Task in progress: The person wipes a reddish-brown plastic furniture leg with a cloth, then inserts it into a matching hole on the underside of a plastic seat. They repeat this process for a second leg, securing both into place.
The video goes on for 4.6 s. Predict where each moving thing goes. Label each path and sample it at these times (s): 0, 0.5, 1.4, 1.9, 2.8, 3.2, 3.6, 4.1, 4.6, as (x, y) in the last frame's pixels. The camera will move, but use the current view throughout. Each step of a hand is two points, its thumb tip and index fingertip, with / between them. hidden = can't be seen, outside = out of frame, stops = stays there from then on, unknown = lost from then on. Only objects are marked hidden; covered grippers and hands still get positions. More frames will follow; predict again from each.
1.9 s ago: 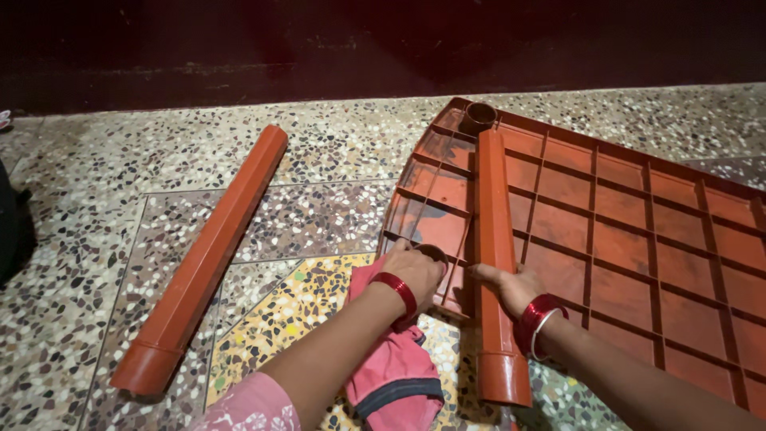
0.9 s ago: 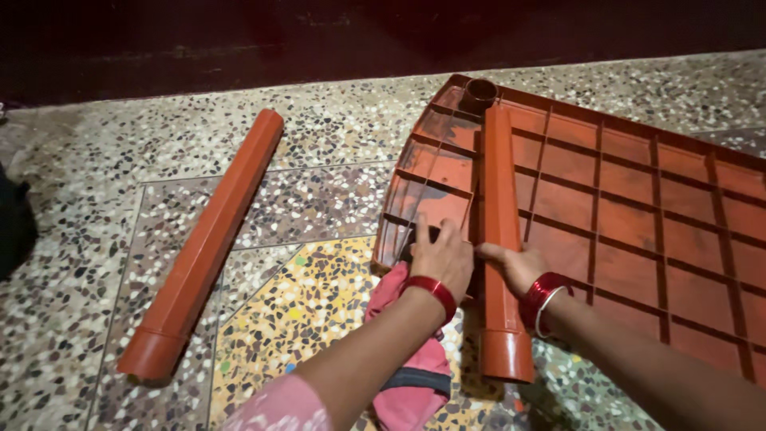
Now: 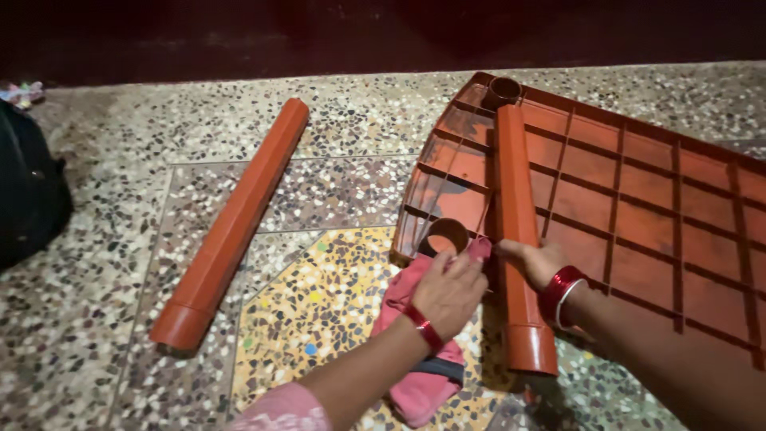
reddish-brown plastic leg: (518, 230) (522, 228) (522, 228) (527, 222) (639, 97) (641, 86) (657, 105) (734, 79) (723, 104)
pink cloth with dark trim: (419, 347) (436, 330) (435, 302) (437, 326) (313, 317) stops
left hand: (474, 292)/(478, 277) (451, 286)/(472, 266) (482, 226)/(474, 220) (423, 301)/(440, 279) (445, 259)/(442, 256) (505, 295)/(479, 242) (473, 251)/(460, 222) (478, 249)/(477, 252) (478, 259)/(476, 246)
right hand: (503, 241)/(503, 248) (503, 241)/(505, 247) (504, 238)/(502, 241) (507, 232)/(506, 239) (538, 181)/(566, 166) (533, 158)/(543, 159) (567, 130)/(567, 138) (642, 109)/(633, 121) (653, 107)/(640, 120)

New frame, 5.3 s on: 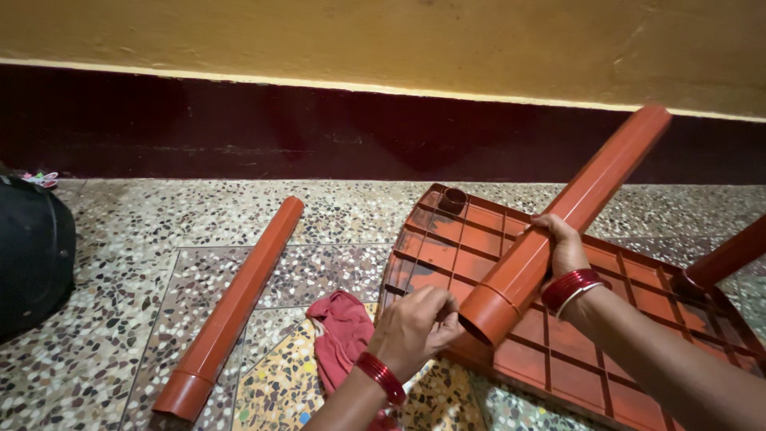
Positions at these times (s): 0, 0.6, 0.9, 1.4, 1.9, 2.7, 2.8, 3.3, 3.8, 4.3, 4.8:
reddish-brown plastic leg: (566, 223) (563, 227) (550, 221) (552, 215) (568, 215) (534, 179) (524, 178) (503, 184) (492, 189) (481, 196) (479, 196)
left hand: (453, 319)/(445, 314) (430, 281)/(442, 297) (476, 331)/(445, 280) (482, 323)/(465, 277) (465, 292)/(472, 289) (416, 318)/(413, 294) (412, 321)/(409, 296) (406, 334)/(408, 303) (402, 334)/(406, 315) stops
right hand: (537, 215)/(531, 226) (536, 218)/(535, 223) (517, 211)/(518, 227) (522, 215)/(522, 221) (523, 219)/(527, 223) (461, 245)/(483, 233) (451, 248)/(476, 234) (436, 259)/(452, 243) (432, 261)/(442, 244) (428, 268)/(443, 253) (438, 255)/(452, 236)

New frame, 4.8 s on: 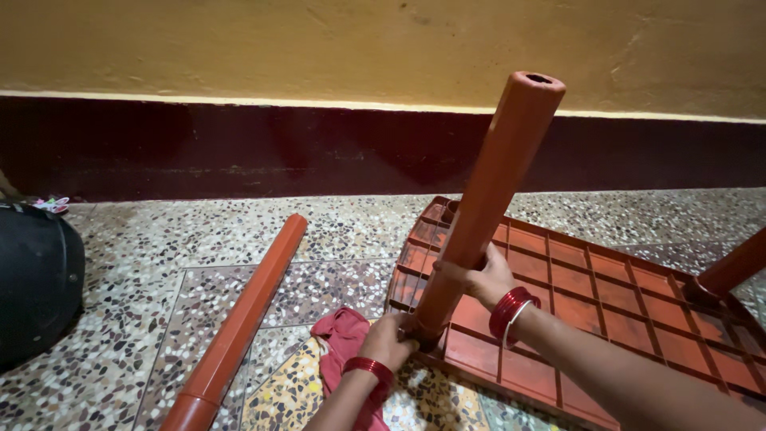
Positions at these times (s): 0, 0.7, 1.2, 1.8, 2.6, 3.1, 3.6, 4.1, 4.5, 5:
reddish-brown plastic leg: (482, 206) (484, 228) (491, 243) (481, 241) (481, 241) (480, 246) (487, 242) stops
left hand: (414, 344)/(416, 323) (494, 174)/(476, 97) (549, 173)/(519, 95) (549, 153)/(526, 104) (550, 168)/(504, 139) (530, 195)/(538, 155) (531, 195)/(537, 169) (532, 178)/(516, 151) (516, 208)/(520, 182) (527, 189)/(507, 161)
right hand: (443, 267)/(456, 247) (610, 75)/(561, 59) (544, 110)/(526, 85) (527, 111)/(521, 82) (523, 115)/(527, 96) (521, 119)/(513, 104) (505, 134)/(519, 114) (496, 138)/(531, 113) (505, 158)/(504, 132) (491, 154)/(515, 130)

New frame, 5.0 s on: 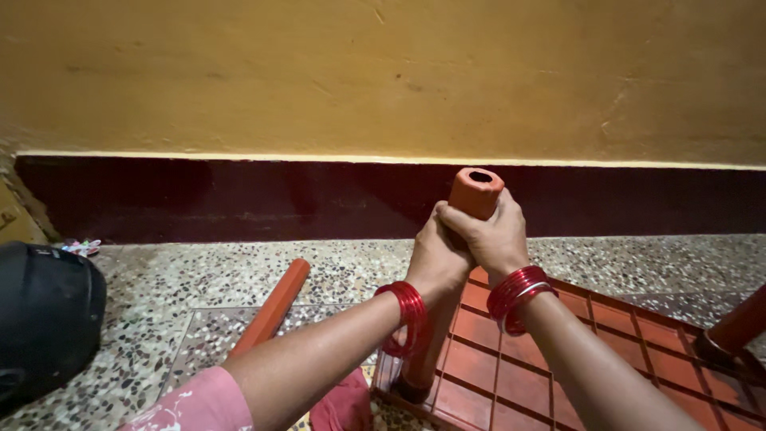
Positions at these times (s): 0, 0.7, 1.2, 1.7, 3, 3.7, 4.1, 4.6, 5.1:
reddish-brown plastic leg: (446, 287) (442, 276) (445, 270) (435, 268) (287, 281) (170, 305) (182, 293) (179, 299) (190, 293)
reddish-brown ribbed plastic seat: (551, 357) (551, 357) (551, 357) (551, 357) (418, 332) (319, 332) (319, 332) (338, 329) (341, 329)
left hand: (478, 239)/(463, 214) (472, 233)/(467, 215) (472, 240)/(474, 226) (469, 250)/(453, 226) (320, 254)/(299, 234) (208, 250)/(163, 220) (223, 237)/(175, 218) (211, 260)/(192, 237) (231, 303)/(214, 303)
right hand: (443, 210)/(465, 190) (432, 218)/(448, 194) (435, 224)/(444, 199) (433, 206)/(463, 170) (254, 225)/(267, 168) (146, 274)/(156, 191) (230, 386)/(221, 301) outside/(256, 379) outside/(251, 387)

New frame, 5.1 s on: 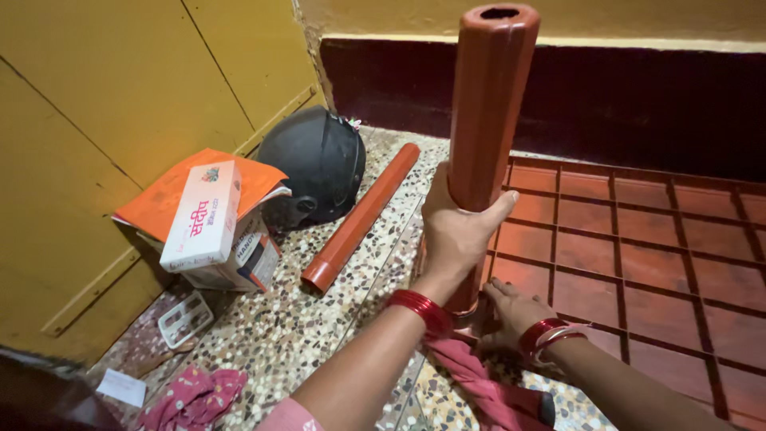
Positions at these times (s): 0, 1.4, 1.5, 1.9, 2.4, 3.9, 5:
reddish-brown plastic leg: (478, 174) (467, 181) (470, 182) (476, 176) (477, 163) (461, 147) (461, 155)
reddish-brown ribbed plastic seat: (618, 263) (597, 265) (601, 266) (609, 265) (609, 266) (615, 259) (614, 258)
left hand: (514, 192)/(494, 190) (490, 237)/(495, 224) (487, 239)/(496, 224) (493, 237)/(494, 204) (502, 221)/(501, 215) (503, 202)/(472, 194) (483, 244)/(488, 213)
right hand: (482, 350)/(488, 283) (479, 351)/(475, 301) (479, 348)/(473, 299) (471, 340)/(471, 294) (446, 323)/(472, 283) (452, 323)/(473, 283) (455, 321)/(471, 283)

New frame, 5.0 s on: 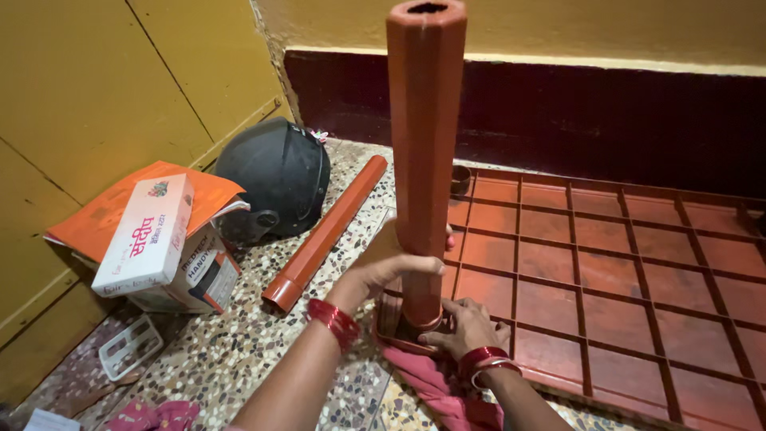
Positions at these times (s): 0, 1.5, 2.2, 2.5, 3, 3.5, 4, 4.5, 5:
reddish-brown plastic leg: (424, 174) (436, 183) (436, 179) (435, 175) (428, 180) (437, 188) (432, 200) (437, 203) (428, 196)
reddish-brown ribbed plastic seat: (577, 278) (582, 279) (585, 282) (585, 281) (579, 280) (596, 287) stops
left hand: (447, 267)/(453, 232) (463, 292)/(446, 301) (461, 289)/(443, 263) (460, 271)/(439, 257) (452, 291)/(456, 290) (463, 273)/(466, 236) (463, 258)/(449, 243) (456, 285)/(460, 253) (466, 256)/(439, 245)
right hand: (423, 344)/(440, 302) (428, 342)/(445, 310) (429, 342)/(448, 308) (431, 341)/(447, 306) (430, 345)/(445, 307) (442, 368)/(456, 308) (438, 368)/(455, 307) (439, 374)/(455, 307) (444, 360)/(459, 305)

